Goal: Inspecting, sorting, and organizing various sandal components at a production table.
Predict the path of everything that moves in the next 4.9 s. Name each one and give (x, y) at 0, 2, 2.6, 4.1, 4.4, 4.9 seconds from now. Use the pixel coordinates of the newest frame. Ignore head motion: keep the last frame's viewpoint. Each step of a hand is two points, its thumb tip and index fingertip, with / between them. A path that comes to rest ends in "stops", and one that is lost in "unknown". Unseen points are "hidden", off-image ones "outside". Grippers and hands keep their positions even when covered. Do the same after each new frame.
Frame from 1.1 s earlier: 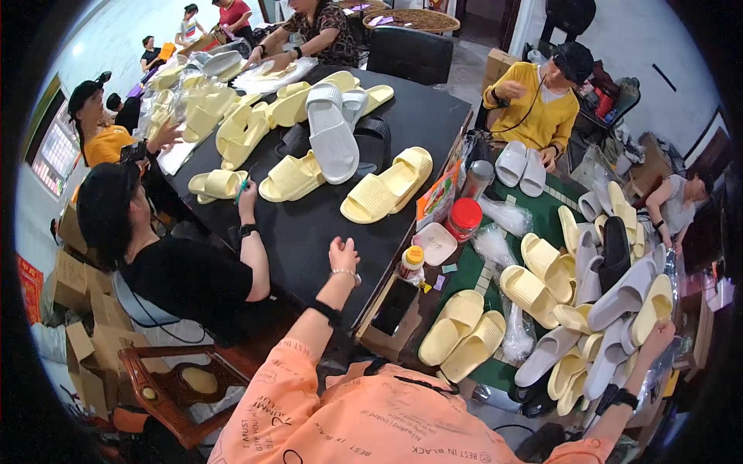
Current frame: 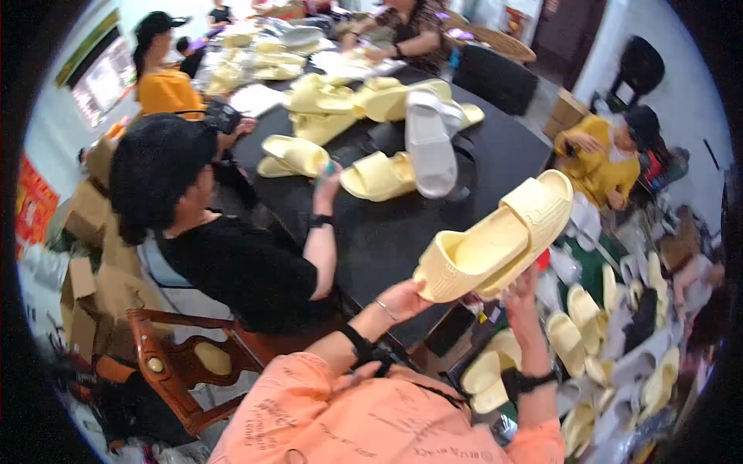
pale yellow slide sandal: (468, 255) (395, 271) (395, 271) (395, 271) (395, 271) (388, 273)
pale yellow slide sandal: (531, 226) (439, 277) stops
thin clear plastic loop tie: hidden hidden hidden (457, 309) (408, 293) hidden
left hand: (426, 281)/(438, 274) (435, 330)/(445, 319) (441, 353)/(449, 342) (455, 294)/(458, 290) (395, 226)/(396, 226) (401, 236)/(395, 239)
right hand: (506, 299)/(530, 268) (535, 406)/(526, 410) (573, 430)/(571, 423) (460, 325)/(451, 327) (418, 320)/(409, 326) (391, 260)/(384, 260)

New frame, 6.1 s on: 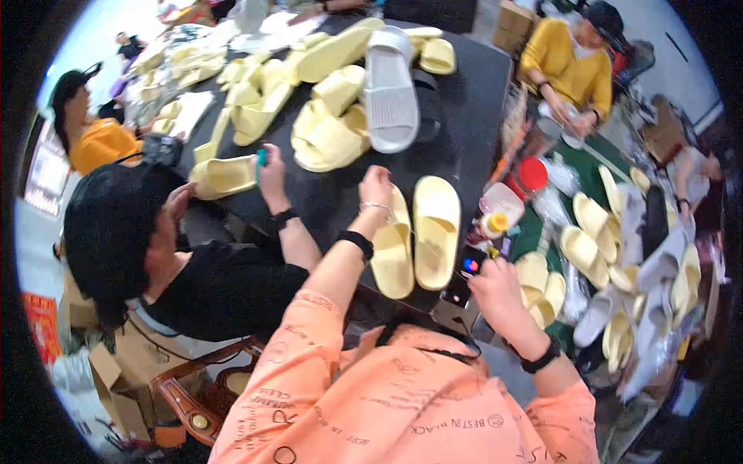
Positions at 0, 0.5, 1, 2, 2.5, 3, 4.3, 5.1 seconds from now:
pale yellow slide sandal: (435, 232) (435, 232) (442, 237) (439, 247) stops
left hand: (385, 174)/(388, 173) (427, 188)/(423, 190) (436, 193)/(429, 194) (404, 172)/(416, 176) (416, 182)/(421, 183) (415, 184)/(417, 184) (415, 184)/(418, 183) (422, 187)/(424, 185)
right hand: (479, 290)/(481, 291) (439, 280)/(437, 273) (426, 246)/(431, 233) (420, 196)/(420, 194) stops

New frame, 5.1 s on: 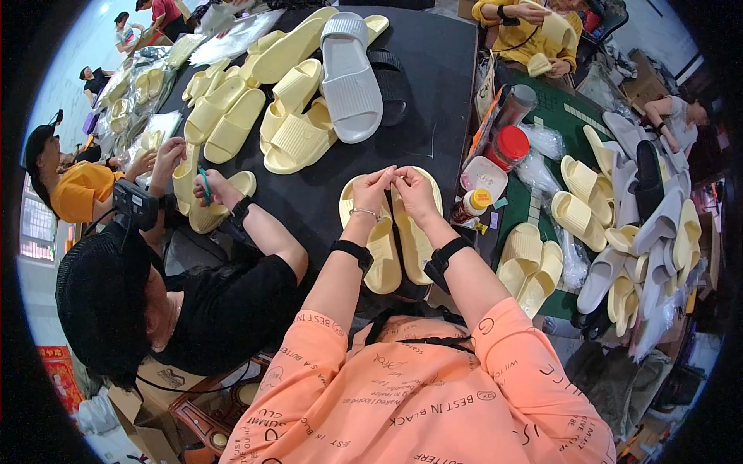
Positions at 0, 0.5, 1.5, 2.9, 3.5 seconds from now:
left hand: (392, 171)/(395, 168) (388, 171)/(392, 167) (394, 171)/(397, 168) (392, 172)/(394, 171) (364, 164)/(372, 159)
right hand: (394, 176)/(392, 178) (392, 177)/(391, 179) (398, 176)/(394, 177) (398, 176)/(396, 178) (410, 192)/(412, 186)

